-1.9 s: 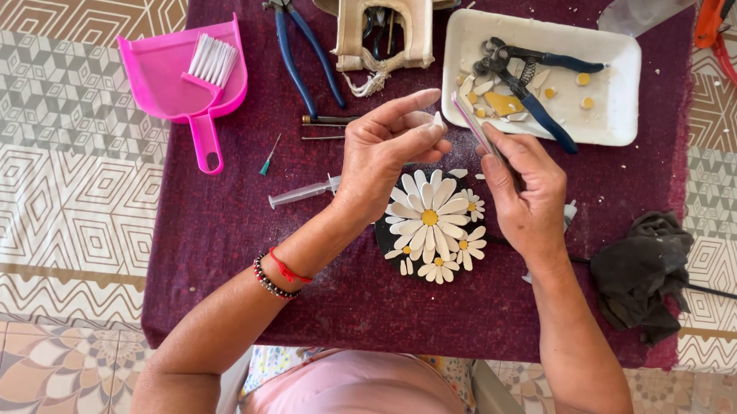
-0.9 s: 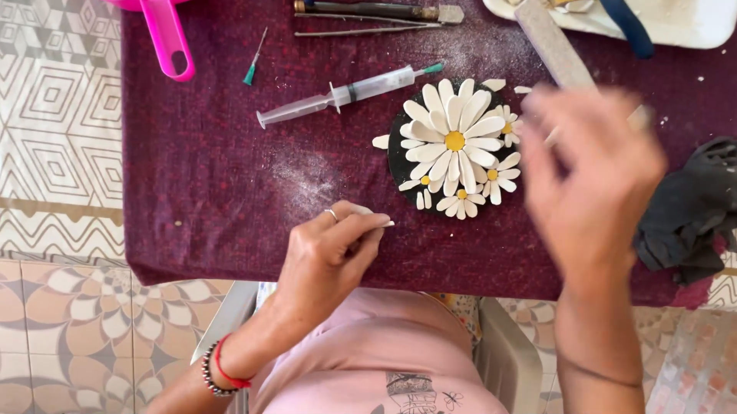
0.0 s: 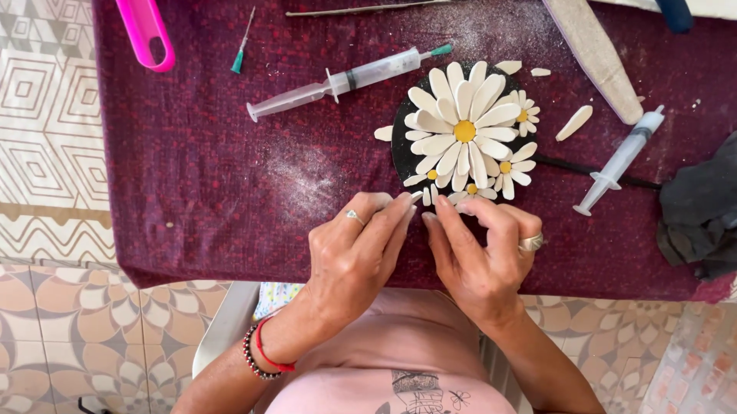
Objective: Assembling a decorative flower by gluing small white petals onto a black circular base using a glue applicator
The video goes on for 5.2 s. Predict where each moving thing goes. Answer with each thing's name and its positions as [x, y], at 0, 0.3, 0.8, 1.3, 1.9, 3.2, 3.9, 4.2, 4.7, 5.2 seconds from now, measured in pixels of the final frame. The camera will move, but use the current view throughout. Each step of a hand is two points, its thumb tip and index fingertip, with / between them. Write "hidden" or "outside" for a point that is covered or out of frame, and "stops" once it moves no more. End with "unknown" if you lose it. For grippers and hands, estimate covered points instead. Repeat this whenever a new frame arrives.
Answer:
needleless glue syringe: [622, 159] [622, 159] [622, 159] [622, 159] [622, 159] [622, 159] [622, 159] [622, 159] [628, 151] [606, 276]
small white petal: [415, 197] [414, 192] [412, 191] hidden hidden [388, 207] stops
small white petal: [415, 179] [415, 179] [415, 179] [416, 184] hidden [373, 196] hidden hidden hidden [377, 190]
small white petal: [426, 197] [426, 197] [426, 197] [426, 197] [423, 198] [408, 214] stops
small white petal: [434, 193] [434, 193] [434, 193] hidden hidden [426, 196] [423, 219] stops
left hand: [405, 205]/[409, 202] [406, 199]/[407, 198] [406, 198]/[407, 182] [407, 194]/[410, 187] [393, 199]/[397, 198] [366, 203]/[364, 200] [379, 201]/[387, 187] [430, 239]/[424, 185] [407, 234]/[385, 166] [418, 259]/[381, 212]
right hand: [433, 211]/[435, 199] [435, 209]/[437, 196] [431, 206]/[435, 195] [432, 200]/[430, 200] [428, 201]/[425, 206] [429, 209]/[438, 196] [415, 236]/[423, 231] [572, 187]/[555, 181] [622, 156]/[600, 162] [594, 266]/[612, 282]

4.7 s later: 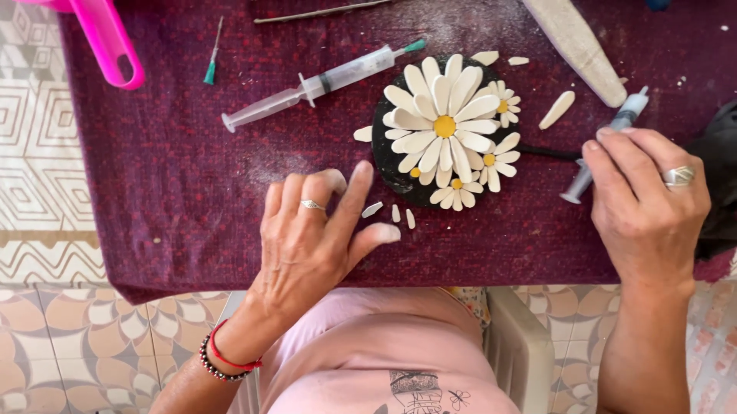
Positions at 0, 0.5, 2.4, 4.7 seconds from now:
needleless glue syringe: [610, 135] [591, 266] outside hidden
black cloth rag: [719, 178] [719, 178] outside outside
left hand: [394, 234]/[367, 167] [406, 259]/[366, 214] outside outside
right hand: [608, 139]/[586, 146] [585, 254]/[602, 269] outside outside

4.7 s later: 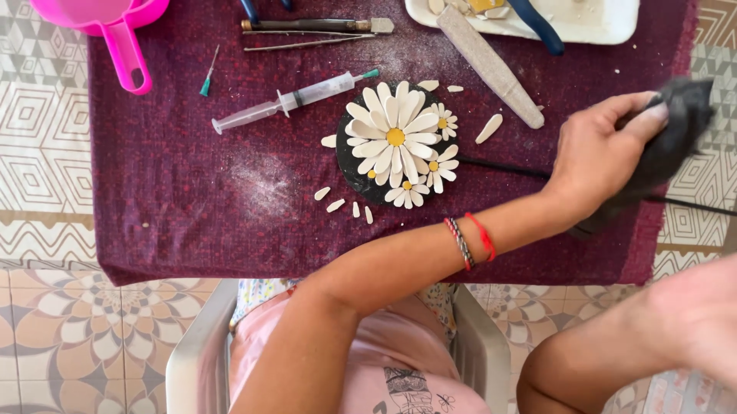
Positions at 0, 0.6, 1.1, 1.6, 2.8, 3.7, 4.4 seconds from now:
needleless glue syringe: hidden [373, 228] [355, 192] [355, 188] [359, 189] [358, 198] [363, 190]
black cloth rag: [666, 144] [539, 183] stops
left hand: [661, 120]/[661, 103] [264, 68]/[253, 20] [282, 66]/[295, 37] [283, 69]/[299, 41] [287, 67]/[301, 42] [292, 70]/[303, 43] [293, 70]/[306, 46]
right hand: outside/[715, 345] [338, 335]/[342, 306] [323, 274]/[333, 259] [324, 262]/[335, 254] [335, 259]/[337, 257] [335, 252]/[342, 264] [351, 247]/[347, 260]

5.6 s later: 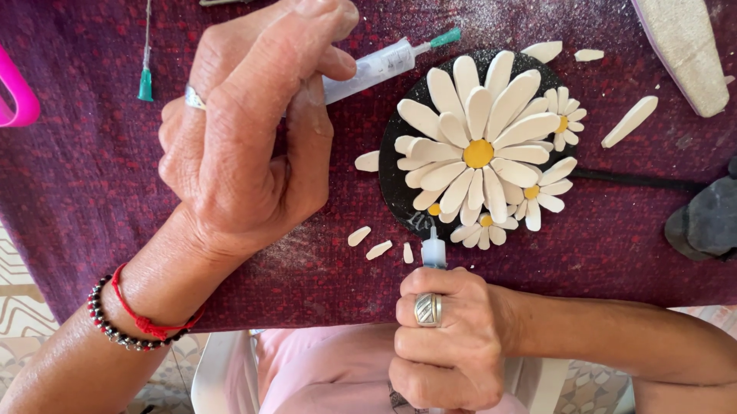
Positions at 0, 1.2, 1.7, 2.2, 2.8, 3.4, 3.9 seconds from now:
needleless glue syringe: [433, 259] [418, 284] [410, 337] [416, 330] stops
small white petal: [358, 236] [358, 236] [357, 239] [408, 224] [413, 219] [413, 222] [415, 217]
left hand: [296, 66]/[328, 12] [274, 120]/[285, 68] [347, 249]/[349, 236] [395, 236]/[395, 223] [395, 233]/[405, 220] [390, 269]/[416, 235] [391, 252]/[416, 221]
right hand: [411, 380]/[414, 363] outside/[399, 394] outside outside/[409, 398] outside/[400, 396] outside/[406, 395] outside/[406, 393]

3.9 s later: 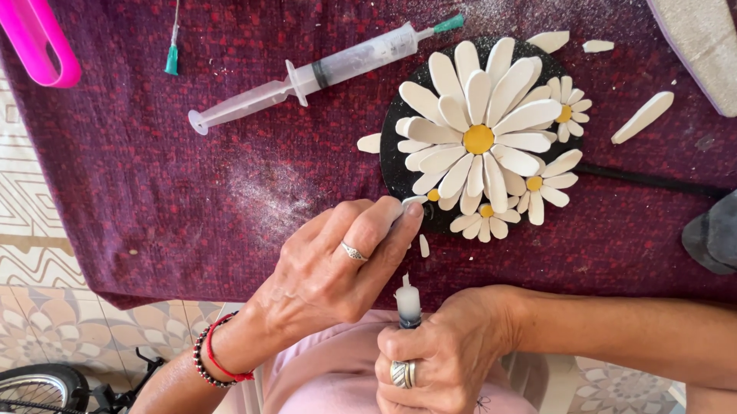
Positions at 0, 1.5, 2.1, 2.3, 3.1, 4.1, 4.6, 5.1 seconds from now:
needleless glue syringe: [409, 314] [413, 321] [411, 317] [411, 317] [409, 316] [414, 332] stops
small white petal: hidden [380, 234] [411, 215] stops
small white petal: [404, 240] [404, 240] [404, 240] [404, 240] [404, 240] [402, 241] [411, 245] [416, 229]
left hand: [389, 233]/[415, 205] [365, 245]/[368, 235] [397, 232]/[398, 222] [400, 226]/[398, 222] [402, 224]/[397, 220] [401, 253]/[396, 241] [402, 256]/[400, 248] [413, 242]/[411, 238]
right hand: [391, 396]/[397, 378] [395, 408]/[396, 387] [396, 400]/[398, 383] [397, 399]/[400, 382] [393, 399]/[398, 380] [403, 404]/[414, 387] [402, 409]/[411, 388] [400, 403]/[410, 385]

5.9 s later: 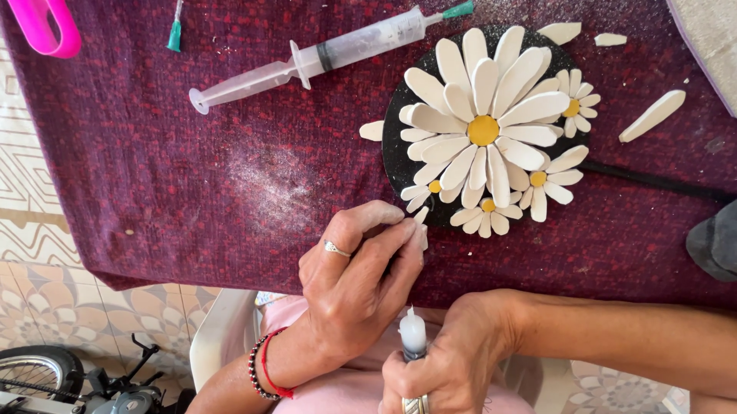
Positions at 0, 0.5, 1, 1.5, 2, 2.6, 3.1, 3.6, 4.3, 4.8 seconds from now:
small white petal: [421, 215] [424, 210] [423, 212] [427, 206] [429, 207] [432, 203] stops
left hand: [415, 225]/[412, 225] [420, 224]/[413, 220] [386, 295]/[369, 307] [423, 276]/[418, 265] [403, 291]/[412, 255] [414, 247]/[425, 225] [420, 263]/[437, 227] [422, 258]/[440, 223] [419, 268]/[440, 222] [399, 240]/[418, 211]
right hand: [397, 400]/[410, 382] [408, 381]/[411, 379] [405, 395]/[396, 392] [405, 392]/[399, 386] [406, 397]/[405, 388] [402, 388]/[416, 382] [406, 380]/[415, 381] [407, 379]/[416, 382] [406, 374]/[416, 382] [407, 384]/[410, 380]

